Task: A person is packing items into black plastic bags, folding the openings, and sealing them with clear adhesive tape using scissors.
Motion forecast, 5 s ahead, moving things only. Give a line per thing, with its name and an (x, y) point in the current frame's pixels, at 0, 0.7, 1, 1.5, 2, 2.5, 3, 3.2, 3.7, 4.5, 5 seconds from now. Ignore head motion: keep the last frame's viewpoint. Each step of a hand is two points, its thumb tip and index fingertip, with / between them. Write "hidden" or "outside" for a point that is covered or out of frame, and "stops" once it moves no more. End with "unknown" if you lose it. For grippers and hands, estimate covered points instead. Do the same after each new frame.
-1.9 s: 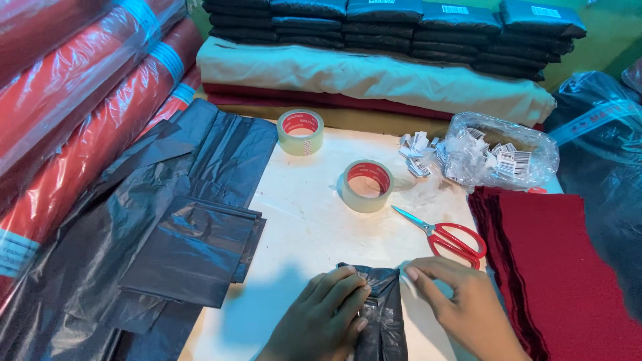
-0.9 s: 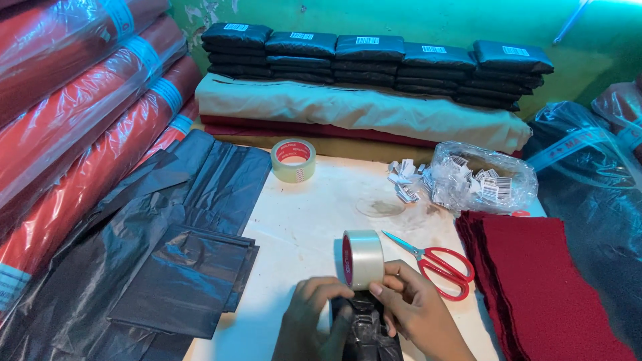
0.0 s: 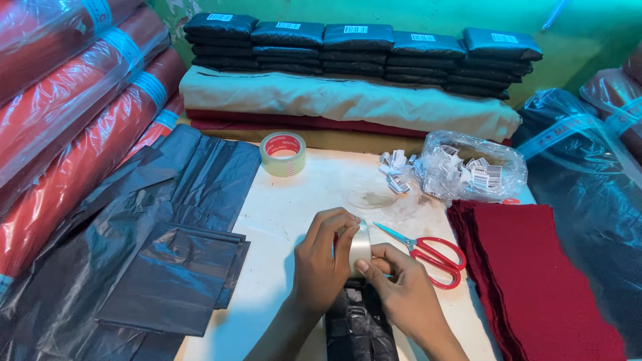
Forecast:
clear tape roll with red core: (355, 249) (354, 246) (351, 246) (350, 246) (349, 248) (348, 246) (349, 244) (350, 246) (351, 248) (344, 208) (323, 227)
red-handled scissors: (417, 248) (419, 251) (438, 262) (411, 241) (401, 240) (398, 239) (405, 234) (409, 236) (394, 255) stops
left hand: (351, 223)/(354, 222) (358, 234)/(358, 217) (358, 238)/(360, 214) (358, 240)/(358, 215) (360, 240)/(360, 214) (357, 239)/(358, 213) (357, 234)/(347, 205) (357, 234)/(349, 206) (355, 238)/(343, 212) (336, 295)/(329, 277) (339, 297)/(341, 267)
right hand: (360, 261)/(355, 261) (421, 275)/(434, 256) (427, 287)/(434, 249) (407, 281)/(408, 229) (405, 276)/(399, 230) (408, 275)/(402, 230) (423, 255)/(422, 226) (420, 256)/(430, 235) (371, 267)/(371, 256) (347, 232)/(349, 230) (372, 313)/(357, 294)

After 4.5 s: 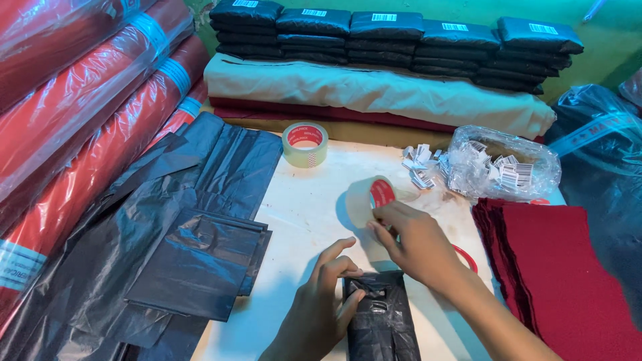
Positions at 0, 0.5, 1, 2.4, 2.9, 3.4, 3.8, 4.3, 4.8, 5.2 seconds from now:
black plastic-wrapped package: (381, 321) (385, 329) (390, 331) (390, 333) (389, 331) (390, 333) (392, 331) (389, 336) (382, 334) (387, 321)
clear tape roll with red core: (370, 204) (348, 221) stops
left hand: (362, 290)/(355, 272) (365, 292)/(367, 262) (372, 311)/(375, 281) (379, 314)/(367, 258) (379, 318)/(370, 257) (376, 317)/(373, 272) (374, 298)/(381, 281) (371, 291)/(385, 278) (367, 295)/(364, 283) (339, 305)/(347, 263)
right hand: (372, 227)/(373, 226) (397, 310)/(382, 290) (403, 285)/(398, 256) (386, 294)/(373, 301) (380, 279)/(379, 282) (376, 290)/(382, 278) (387, 283)/(396, 278) (390, 286)/(401, 277) outside/(435, 351) (428, 325)/(421, 301)

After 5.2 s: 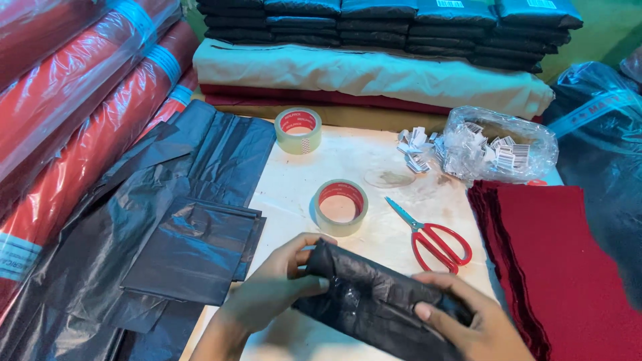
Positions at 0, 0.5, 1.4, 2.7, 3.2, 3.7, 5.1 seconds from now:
left hand: (329, 289)/(338, 248) (387, 305)/(388, 300) (393, 267)/(379, 278) (383, 268)/(370, 257) (351, 251)/(348, 272) (361, 251)/(367, 266) (385, 268)/(381, 264)
right hand: (419, 307)/(413, 284) (397, 258)/(388, 231) (401, 261)/(400, 256) (399, 259)/(394, 268) (402, 261)/(401, 267) (397, 266)/(405, 276) (398, 265)/(410, 259)

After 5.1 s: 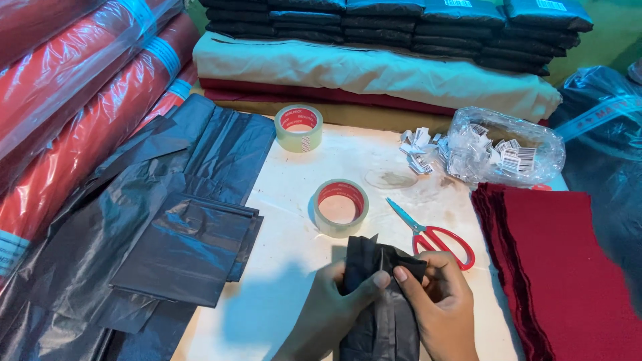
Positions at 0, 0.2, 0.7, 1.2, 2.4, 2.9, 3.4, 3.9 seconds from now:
black plastic-wrapped package: (381, 305) (377, 304) (373, 305) (374, 309) (370, 298) (375, 301) (376, 301) (379, 305)
left hand: (388, 271)/(383, 267) (382, 271)/(374, 270) (372, 265)/(363, 263) (373, 267)/(368, 265) (375, 267)/(367, 270) (378, 266)/(370, 261) (383, 274)/(375, 271) (385, 272)/(373, 277)
right hand: (400, 268)/(413, 262) (396, 269)/(405, 263) (392, 269)/(405, 286) (396, 271)/(405, 283) (385, 285)/(390, 289) (393, 274)/(395, 286) (393, 277)/(395, 284) (395, 280)/(401, 290)

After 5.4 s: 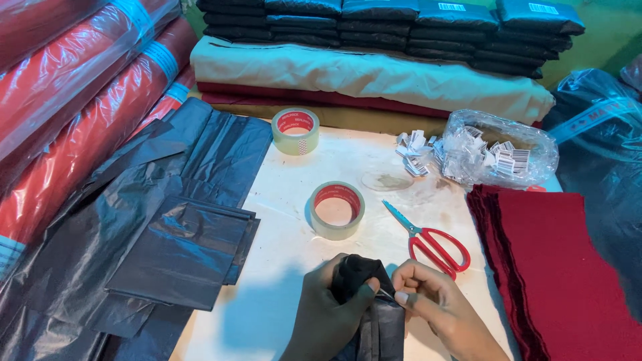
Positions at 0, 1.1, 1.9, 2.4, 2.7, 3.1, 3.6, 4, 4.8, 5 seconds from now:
left hand: (376, 280)/(368, 281) (378, 287)/(370, 254) (358, 273)/(348, 263) (357, 281)/(366, 276) (361, 276)/(351, 276) (352, 278)/(357, 274) (360, 274)/(355, 269) (358, 273)/(359, 272) (355, 279)/(365, 281) (361, 282)/(361, 272)
right hand: (395, 291)/(398, 297) (391, 291)/(385, 285) (402, 283)/(395, 287) (394, 289)/(386, 298) (382, 288)/(392, 296) (392, 289)/(381, 294) (394, 293)/(383, 297) (390, 293)/(364, 280) (388, 288)/(402, 287) (390, 289)/(393, 263)

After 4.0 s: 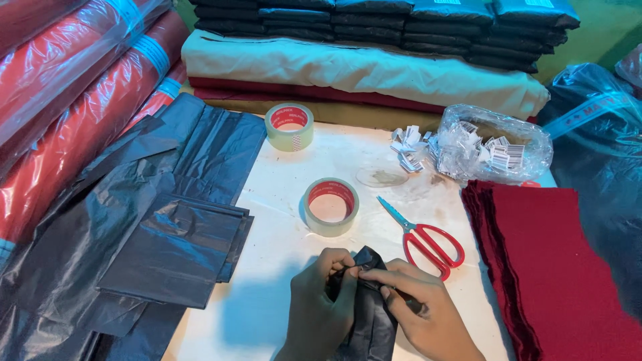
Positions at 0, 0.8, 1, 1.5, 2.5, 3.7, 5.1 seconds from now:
left hand: (355, 268)/(355, 268) (352, 275)/(361, 276) (358, 278)/(357, 267) (355, 279)/(360, 274) (353, 271)/(361, 262) (364, 267)/(362, 274) (362, 295)/(368, 285)
right hand: (387, 288)/(360, 276) (385, 283)/(399, 282) (387, 284)/(390, 258) (386, 293)/(378, 276) (392, 281)/(384, 276) (394, 286)/(378, 272) (406, 312)/(381, 294)

